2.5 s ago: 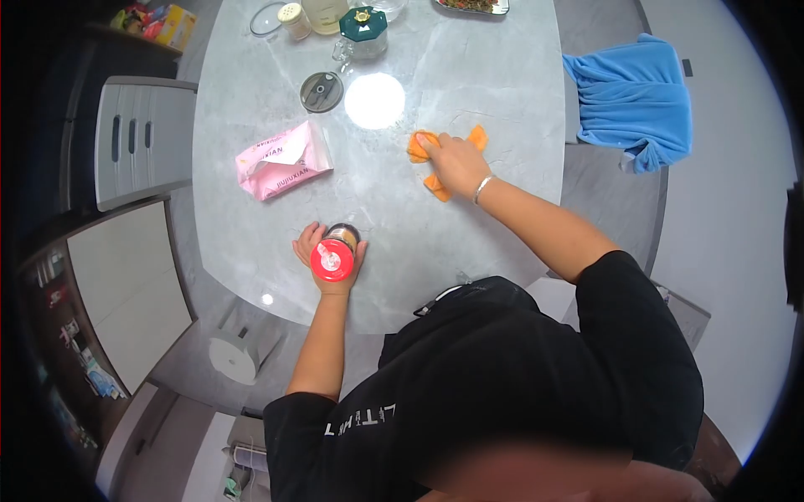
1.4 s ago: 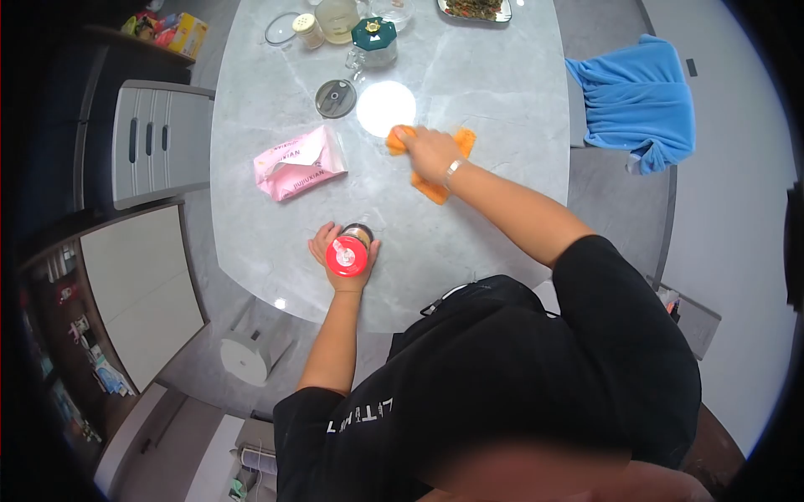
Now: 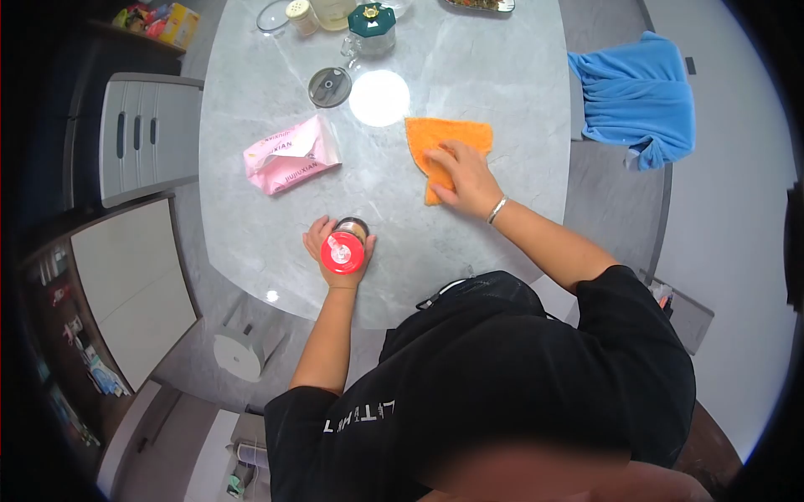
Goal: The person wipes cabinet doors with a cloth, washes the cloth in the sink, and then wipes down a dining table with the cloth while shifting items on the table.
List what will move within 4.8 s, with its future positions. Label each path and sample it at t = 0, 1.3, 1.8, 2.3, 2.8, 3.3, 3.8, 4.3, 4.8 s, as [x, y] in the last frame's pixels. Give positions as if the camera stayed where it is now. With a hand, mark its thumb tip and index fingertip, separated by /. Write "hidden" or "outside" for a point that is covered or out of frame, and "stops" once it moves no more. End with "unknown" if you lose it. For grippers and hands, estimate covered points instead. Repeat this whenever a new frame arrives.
orange cloth: [447, 146] [401, 89] [428, 113] [429, 119] [458, 154] [458, 165] [435, 135] [427, 119] [420, 127]
right hand: [438, 183]/[432, 151] [399, 115]/[383, 89] [417, 139]/[406, 108] [421, 142]/[406, 114] [457, 169]/[435, 144] [450, 185]/[433, 152] [426, 159]/[413, 125] [426, 140]/[415, 117] [420, 147]/[404, 128]

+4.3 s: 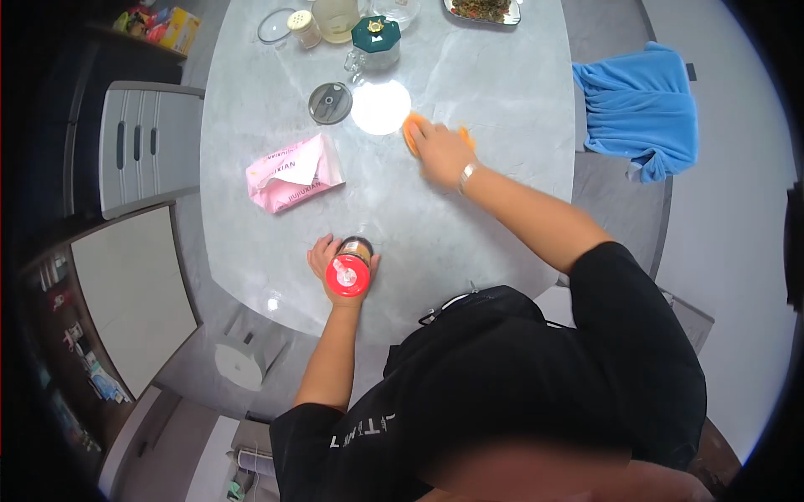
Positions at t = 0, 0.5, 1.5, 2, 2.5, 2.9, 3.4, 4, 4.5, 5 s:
orange cloth: [432, 138] [425, 146] [462, 201] [506, 119] [430, 237] [412, 126] [447, 41] [539, 31] [554, 55] [547, 245]
right hand: [431, 159]/[419, 136] [424, 167]/[408, 147] [477, 199]/[454, 176] [496, 122]/[496, 99] [438, 256]/[417, 251] [412, 144]/[395, 127] [438, 47]/[434, 27] [527, 31]/[531, 4] [549, 53]/[550, 35] [546, 263]/[537, 246]

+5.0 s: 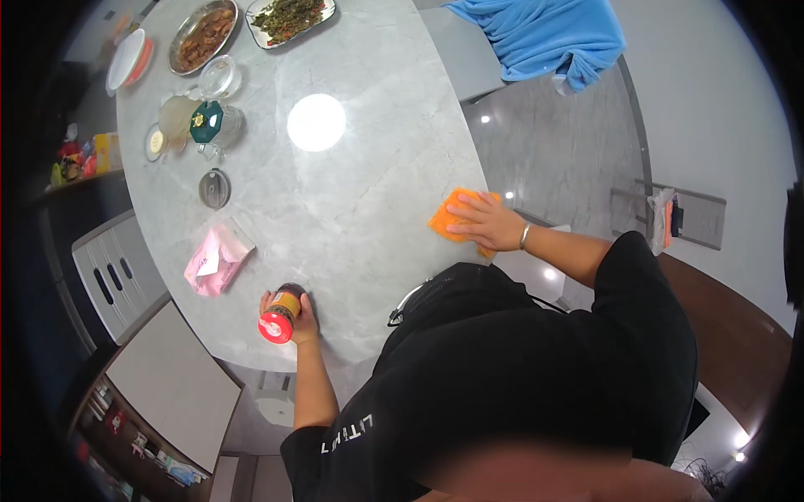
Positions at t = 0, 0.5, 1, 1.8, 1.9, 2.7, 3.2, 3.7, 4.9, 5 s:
orange cloth: [462, 218] [352, 103] [401, 51] [328, 55] [299, 72] [320, 93] [279, 162] [284, 192] [415, 52] [419, 77]
sauce jar with red lid: [283, 314] [282, 315] [279, 318] [275, 318] [275, 318] [277, 318] [277, 320] [277, 321] [292, 154] [289, 138]
left hand: [301, 293]/[271, 295] [304, 292]/[273, 296] [303, 296]/[274, 298] [301, 295]/[267, 297] [301, 294]/[267, 297] [303, 295]/[269, 297] [303, 296]/[269, 298] [303, 295]/[268, 297] [302, 149]/[283, 150] [300, 134]/[276, 136]
right hand: [472, 236]/[450, 226] [353, 128]/[335, 112] [388, 68]/[382, 49] [312, 66]/[307, 45] [287, 81]/[279, 61] [322, 108]/[303, 99] [294, 183]/[268, 183] [294, 210]/[271, 209] [407, 75]/[392, 48] [414, 103]/[398, 85]

